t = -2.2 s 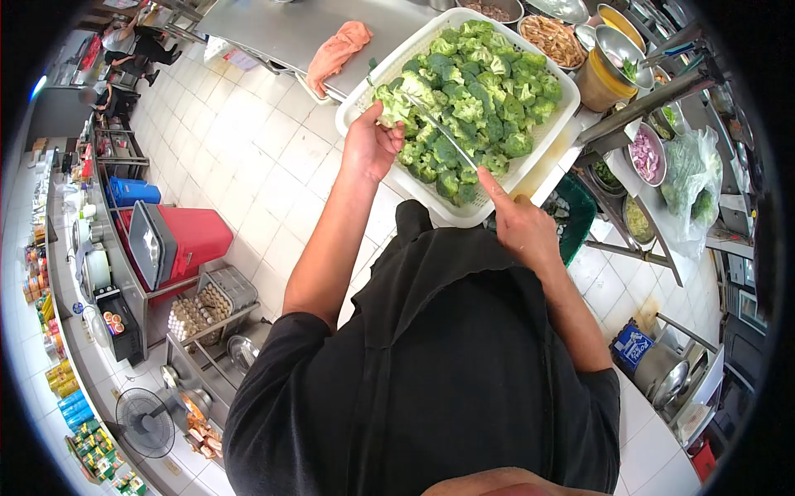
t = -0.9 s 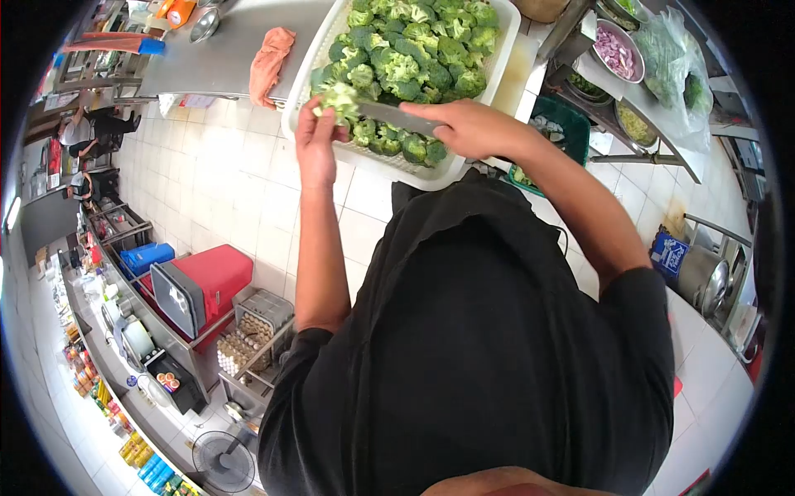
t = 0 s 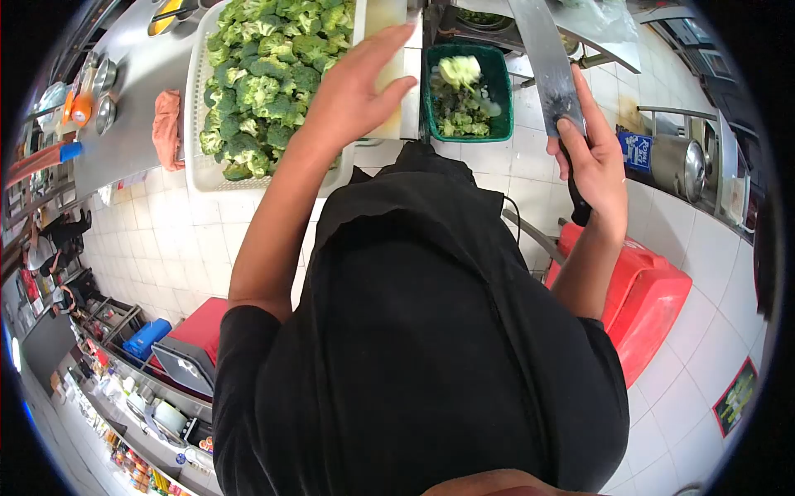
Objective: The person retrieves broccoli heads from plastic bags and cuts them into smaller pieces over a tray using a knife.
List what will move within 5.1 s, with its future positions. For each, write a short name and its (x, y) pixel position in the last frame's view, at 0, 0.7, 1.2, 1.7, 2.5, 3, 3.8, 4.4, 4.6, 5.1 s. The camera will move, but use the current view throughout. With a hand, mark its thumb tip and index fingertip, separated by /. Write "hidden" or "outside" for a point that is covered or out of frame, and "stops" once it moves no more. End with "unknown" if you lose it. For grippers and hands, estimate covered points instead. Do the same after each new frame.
large kitchen knife with black handle: (553, 77) (373, 50) (256, 87) (166, 148) (172, 163) (190, 116) (344, 44) (414, 32) (410, 39) (462, 77)
small pale broccoli piece: hidden hidden (200, 155) (204, 158) (201, 167) (208, 171) hidden hidden hidden hidden
left hand: (409, 78)/(406, 29) (244, 164)/(227, 137) (186, 166)/(196, 149) (187, 169)/(196, 145) (202, 173)/(202, 155) (209, 176)/(204, 153) (276, 124)/(252, 91) (341, 102)/(331, 67) (288, 91)/(270, 64) (361, 154)/(342, 126)
right hand: (560, 123)/(569, 72) (404, 110)/(392, 76) (309, 111)/(302, 127) (198, 159)/(200, 140) (185, 168)/(199, 158) (202, 99)/(218, 141) (384, 73)/(379, 80) (456, 70)/(442, 67) (453, 66)/(438, 60) (490, 113)/(477, 107)

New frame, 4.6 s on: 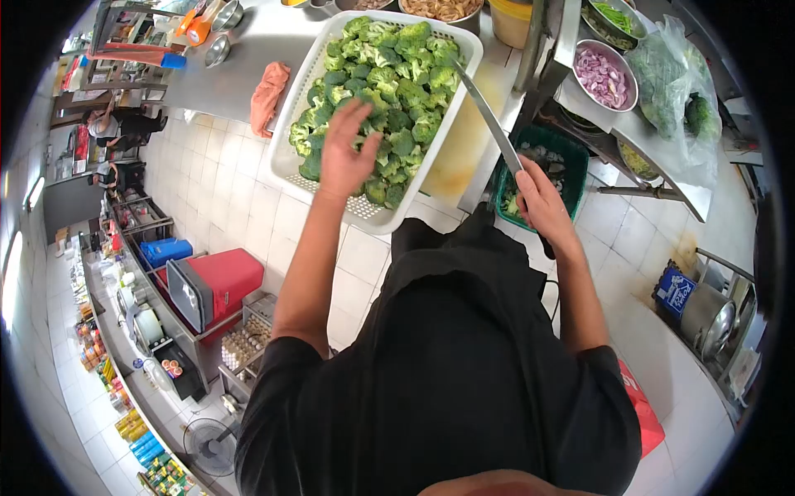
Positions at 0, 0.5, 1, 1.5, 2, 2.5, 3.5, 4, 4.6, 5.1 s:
large kitchen knife with black handle: (496, 130) (524, 184) (591, 275) (689, 251) (715, 262) (707, 278) (700, 270) (705, 260) (644, 200) (453, 238)
large broccoli head: hidden hidden hidden (703, 123) (703, 123) (703, 123) (702, 125) (701, 127) (491, 86) (319, 147)
left hand: (376, 135)/(369, 106) (414, 213)/(408, 183) (414, 208)/(410, 181) (518, 227)/(525, 207) (703, 154)/(704, 135) (722, 139)/(719, 123) (711, 133)/(717, 129) (708, 125)/(703, 109) (476, 106)/(465, 102) (299, 169)/(295, 166)
right hand: (520, 171)/(513, 158) (531, 227)/(528, 214) (560, 311)/(562, 306) (675, 260)/(671, 257) (703, 276)/(701, 271) (696, 287)/(695, 283) (687, 282)/(688, 279) (692, 268)/(691, 268) (637, 261)/(637, 261) (495, 291)/(486, 258)

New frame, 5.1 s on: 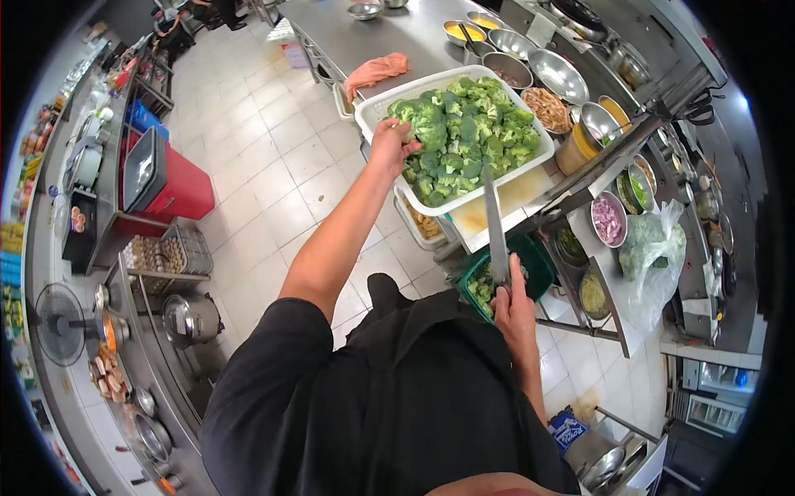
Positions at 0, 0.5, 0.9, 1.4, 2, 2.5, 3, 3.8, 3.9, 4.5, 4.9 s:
large kitchen knife with black handle: (496, 236) (458, 169) (455, 168) (459, 175) (440, 165) (452, 178) (443, 170) (454, 175) (452, 172) (461, 172) (452, 162)
left hand: (407, 123)/(399, 120) (419, 128)/(412, 124) (424, 124)/(416, 120) (417, 133)/(411, 118) (412, 134)/(407, 121) (417, 134)/(413, 120) (413, 134)/(409, 121) (410, 138)/(412, 120) (410, 139)/(413, 121) (409, 137)/(413, 121) (412, 141)/(421, 126)
right hand: (504, 290)/(508, 263) (488, 225)/(480, 187) (479, 222)/(469, 179) (466, 237)/(472, 197) (458, 218)/(451, 180) (466, 234)/(470, 197) (455, 224)/(455, 186) (476, 227)/(468, 191) (476, 225)/(467, 188) (473, 225)/(476, 187) (482, 220)/(469, 177)

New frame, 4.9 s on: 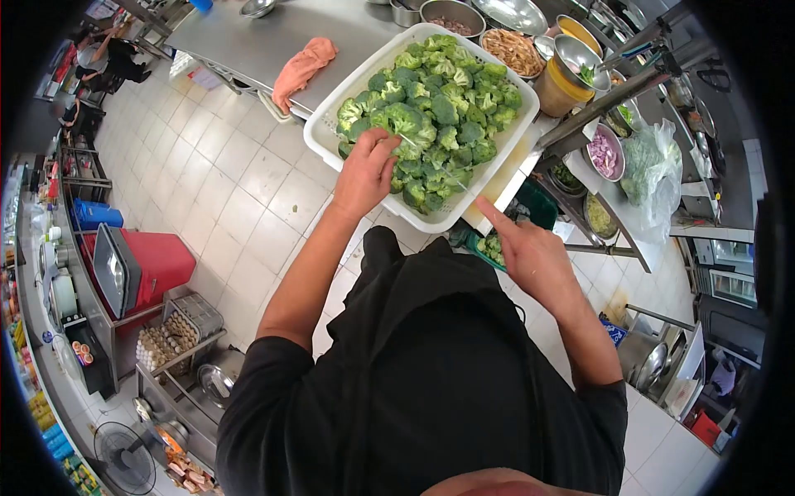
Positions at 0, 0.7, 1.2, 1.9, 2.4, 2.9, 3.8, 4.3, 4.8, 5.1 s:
large kitchen knife with black handle: (455, 181) (434, 166) (442, 173) (483, 213) (471, 208) (490, 197) (450, 181) (435, 159) (427, 143) (424, 143)
large broccoli head: (400, 128) (394, 134) (403, 136) (395, 132) (403, 135) (402, 132) (393, 113) (386, 102) stops
left hand: (391, 158)/(397, 139) (383, 157)/(387, 141) (388, 160)/(395, 144) (369, 130)/(363, 119) (383, 133)/(379, 117) (389, 129)/(379, 112) (366, 116)/(382, 125) (359, 104)/(376, 116) stops
right hand: (509, 241)/(483, 198) (501, 227)/(463, 177) (495, 237)/(467, 186) (510, 270)/(502, 220) (496, 261)/(487, 213) (509, 255)/(505, 207) (493, 244)/(478, 204) (477, 219)/(460, 183) (473, 202)/(451, 161) (467, 196)/(446, 158)

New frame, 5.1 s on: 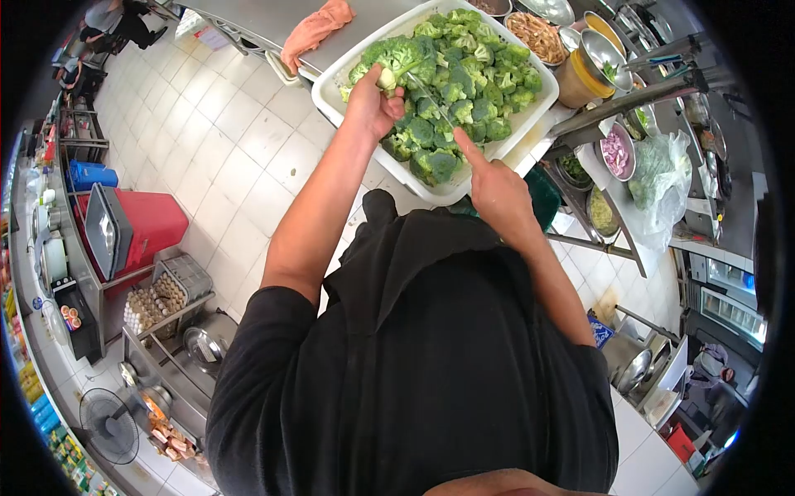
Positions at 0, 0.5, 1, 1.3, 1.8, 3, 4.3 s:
large kitchen knife with black handle: (441, 112) (430, 97) (506, 157) (487, 147) (512, 159) (440, 127) (449, 123)
large broccoli head: (402, 62) (394, 57) (411, 72) (417, 70) (405, 81) (412, 91) (409, 80)
left hand: (377, 61)/(392, 73) (370, 54)/(381, 63) (384, 71)/(395, 82) (395, 68)/(396, 80) (392, 93)/(387, 87) (402, 105)/(386, 90) (390, 83)/(390, 88)
right hand: (479, 171)/(462, 130) (471, 149)/(448, 111) (518, 212)/(521, 170) (512, 227)/(514, 180) (528, 220)/(530, 176) (485, 193)/(461, 143) (474, 186)/(460, 144)

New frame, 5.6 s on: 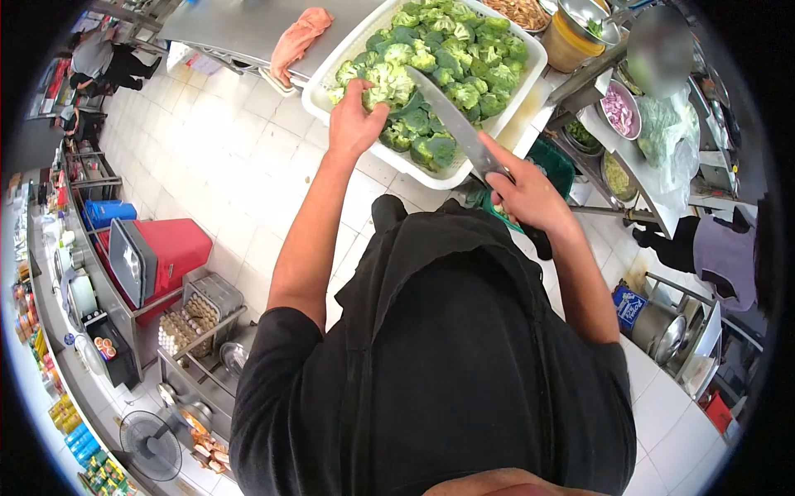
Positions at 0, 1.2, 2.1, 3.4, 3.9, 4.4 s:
large kitchen knife with black handle: (458, 126) (482, 133) (611, 179) (487, 135) (464, 135) (450, 115)
large broccoli head: (386, 86) (392, 96) (392, 96) (385, 85) (386, 89) (364, 81)
left hand: (382, 105)/(368, 89) (348, 89)/(341, 81) (547, 150)/(557, 122) (360, 85)/(368, 84) (360, 85)/(373, 87) (344, 82)/(363, 86)
right hand: (493, 182)/(481, 142) (505, 198)/(501, 153) (597, 226)/(617, 192) (518, 207)/(516, 160) (498, 184)/(486, 143) (491, 166)/(472, 122)

